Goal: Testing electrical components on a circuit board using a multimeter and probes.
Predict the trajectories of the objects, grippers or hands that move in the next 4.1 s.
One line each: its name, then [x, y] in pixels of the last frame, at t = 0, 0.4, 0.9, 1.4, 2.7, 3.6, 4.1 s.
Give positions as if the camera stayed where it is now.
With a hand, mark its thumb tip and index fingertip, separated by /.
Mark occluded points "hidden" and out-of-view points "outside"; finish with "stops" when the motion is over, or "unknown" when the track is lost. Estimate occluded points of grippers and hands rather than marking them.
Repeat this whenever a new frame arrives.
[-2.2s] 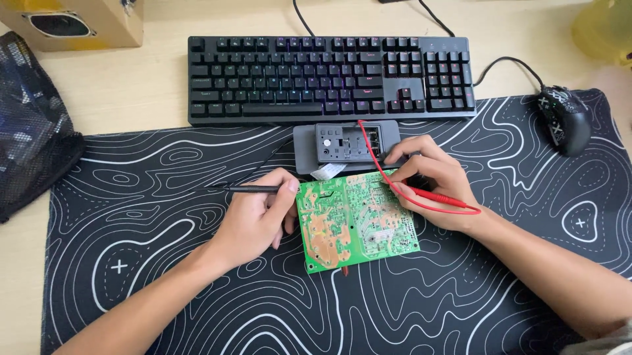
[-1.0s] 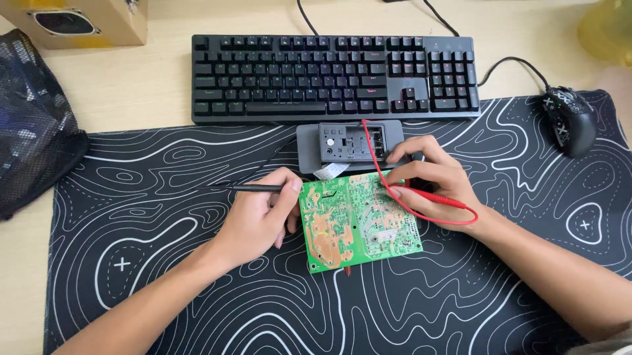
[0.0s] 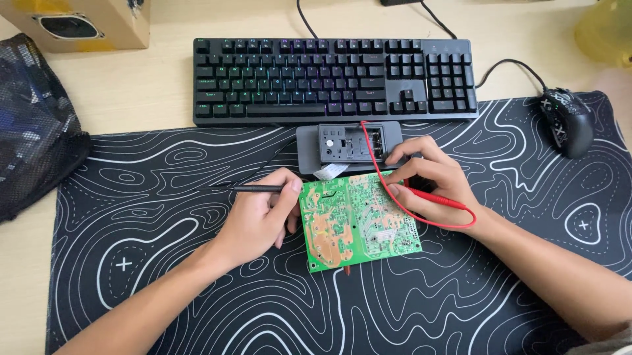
black multimeter probe: [261, 188] [260, 188] [260, 188] [261, 188] [257, 175] stops

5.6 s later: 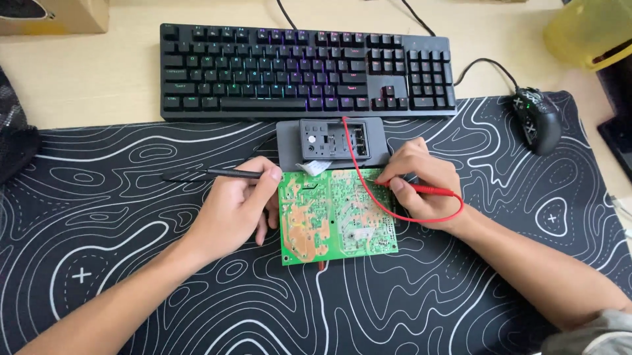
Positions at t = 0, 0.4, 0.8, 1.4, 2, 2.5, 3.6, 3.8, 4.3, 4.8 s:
red multimeter probe: [419, 188] [420, 188] [424, 187] [418, 177] [413, 177] [418, 176] [417, 196] [413, 205] [411, 207] [409, 197]
right hand: [392, 177]/[380, 183] [394, 176]/[383, 182] [396, 172]/[385, 181] [392, 166]/[380, 178] [385, 170]/[374, 180] [387, 165]/[379, 180] [389, 180]/[379, 187] [385, 195]/[375, 194] [383, 202]/[371, 193] [380, 189]/[368, 185]

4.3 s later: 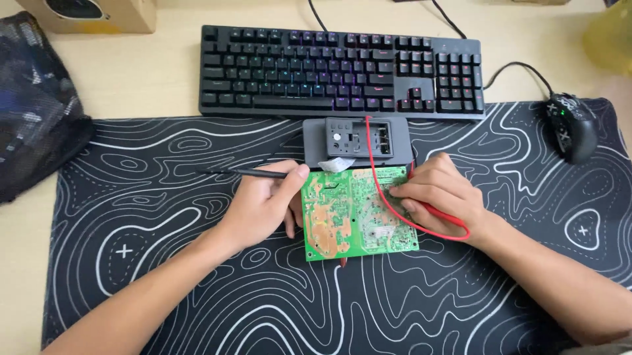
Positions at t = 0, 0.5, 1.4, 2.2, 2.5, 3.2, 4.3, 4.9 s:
red multimeter probe: [433, 209] [431, 199] [433, 199] [436, 197] [438, 197] [444, 191] stops
right hand: [405, 203]/[393, 193] [402, 190]/[391, 185] [404, 187]/[396, 187] [410, 183]/[400, 186] [412, 183]/[401, 187] [419, 176]/[406, 184] stops

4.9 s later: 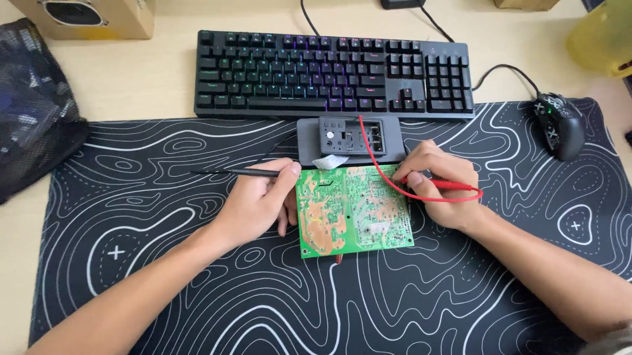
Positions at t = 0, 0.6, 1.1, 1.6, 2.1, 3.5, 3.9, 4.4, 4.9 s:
red multimeter probe: [437, 184] [430, 180] [430, 180] [429, 179] [430, 180] [433, 178] [426, 179] stops

